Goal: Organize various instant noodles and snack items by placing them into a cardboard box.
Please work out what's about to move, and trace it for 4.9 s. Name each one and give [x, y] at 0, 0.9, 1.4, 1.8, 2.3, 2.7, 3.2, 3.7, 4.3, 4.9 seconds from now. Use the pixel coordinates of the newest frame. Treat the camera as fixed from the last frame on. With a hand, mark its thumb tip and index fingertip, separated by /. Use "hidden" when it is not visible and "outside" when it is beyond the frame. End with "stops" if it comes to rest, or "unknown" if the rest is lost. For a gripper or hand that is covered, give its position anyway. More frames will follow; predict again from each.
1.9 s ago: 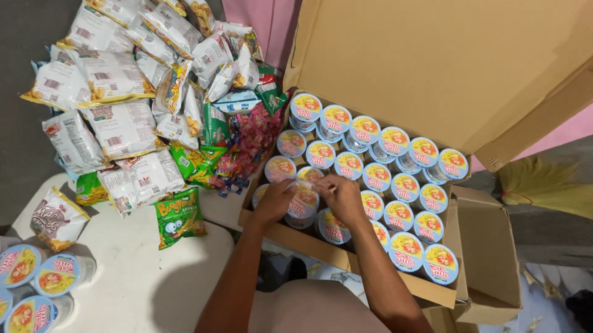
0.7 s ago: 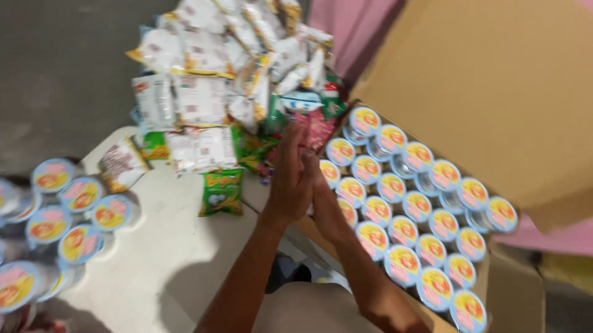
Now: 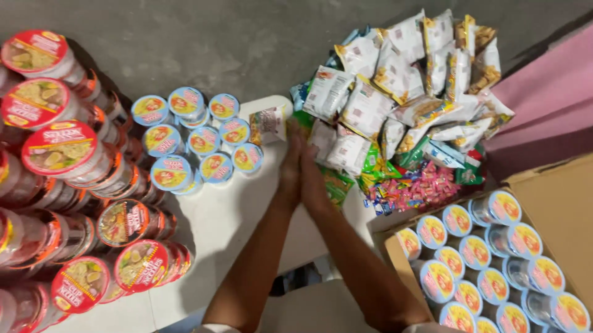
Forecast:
light blue noodle cup: [186, 103] [186, 103] [186, 103] [186, 103] [186, 103] [186, 103] [186, 103] [186, 103] [182, 94] [257, 113]
left hand: [291, 139]/[293, 122] [324, 189]/[321, 155] [306, 166]/[324, 165] [253, 110]/[274, 77] [336, 192]/[332, 155] [290, 169]/[309, 160] [172, 99]/[196, 88] [198, 129]/[205, 127] [185, 91]/[166, 90] [243, 104]/[228, 89]
right hand: [310, 149]/[298, 133] [340, 141]/[309, 143] [321, 126]/[329, 102] [290, 170]/[303, 141] [351, 135]/[306, 132] [317, 131]/[310, 118] [254, 198]/[242, 181] [234, 135]/[242, 147] [195, 98]/[200, 82] [262, 104]/[268, 92]

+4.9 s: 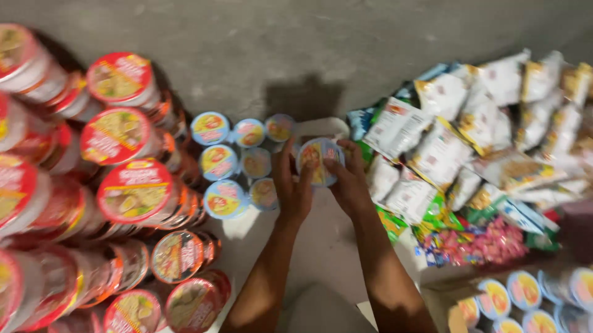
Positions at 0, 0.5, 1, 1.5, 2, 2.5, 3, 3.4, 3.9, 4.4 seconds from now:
light blue noodle cup: [320, 162] [435, 252] outside outside [518, 330] [478, 326] [465, 316] [464, 315] [466, 317] [466, 311]
left hand: [311, 161]/[295, 140] [444, 242]/[426, 228] [524, 313]/[494, 306] outside/[558, 325] outside/[525, 303] [492, 331]/[510, 318] [474, 316]/[481, 306] [473, 315]/[481, 306] [480, 308]/[491, 308] [474, 301]/[487, 298]
right hand: [330, 159]/[337, 145] [478, 253]/[436, 226] outside/[529, 329] outside outside outside outside outside outside outside

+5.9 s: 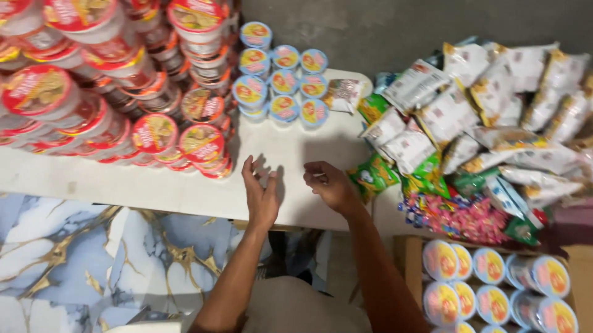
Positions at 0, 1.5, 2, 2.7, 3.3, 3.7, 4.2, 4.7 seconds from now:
light blue noodle cup: [249, 91] [249, 90] [274, 100] [387, 149] [447, 205] [482, 250] [463, 230] [487, 227]
left hand: [274, 174]/[251, 157] [244, 90]/[228, 86] [267, 89]/[248, 79] [402, 148]/[400, 99] [431, 237]/[453, 222] [445, 251]/[436, 237] [475, 219]/[486, 205] [496, 205]/[480, 209]
right hand: [307, 178]/[306, 168] [252, 94]/[261, 80] [275, 98]/[290, 91] [407, 141]/[392, 134] [480, 217]/[454, 201] [501, 257]/[500, 251] [452, 229]/[495, 230] [508, 238]/[501, 236]

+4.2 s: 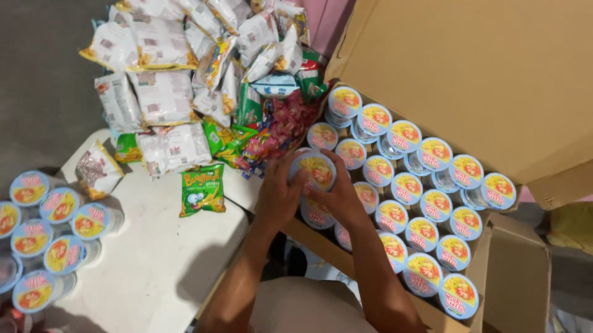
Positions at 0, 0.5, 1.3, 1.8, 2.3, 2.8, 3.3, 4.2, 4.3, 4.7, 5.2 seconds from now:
light blue noodle cup: [312, 173] [319, 142] [329, 141] [328, 139] [326, 132] [320, 126] [325, 137] stops
left hand: [305, 171]/[298, 151] [304, 134]/[302, 143] [317, 131]/[313, 142] [316, 128]/[313, 139] [315, 128]/[311, 110] [320, 137]/[318, 115] [300, 123]/[293, 103] [261, 205]/[253, 175] [235, 213]/[228, 187] [137, 259]/[124, 239] [93, 286]/[77, 278]
right hand: [306, 189]/[322, 153] [334, 143]/[331, 142] [335, 144]/[338, 144] [334, 142]/[336, 141] [338, 135]/[352, 127] [324, 127]/[332, 114] [314, 130]/[322, 113] [261, 171]/[247, 151] [240, 180]/[227, 160] [155, 254]/[134, 239] [58, 309]/[67, 302]

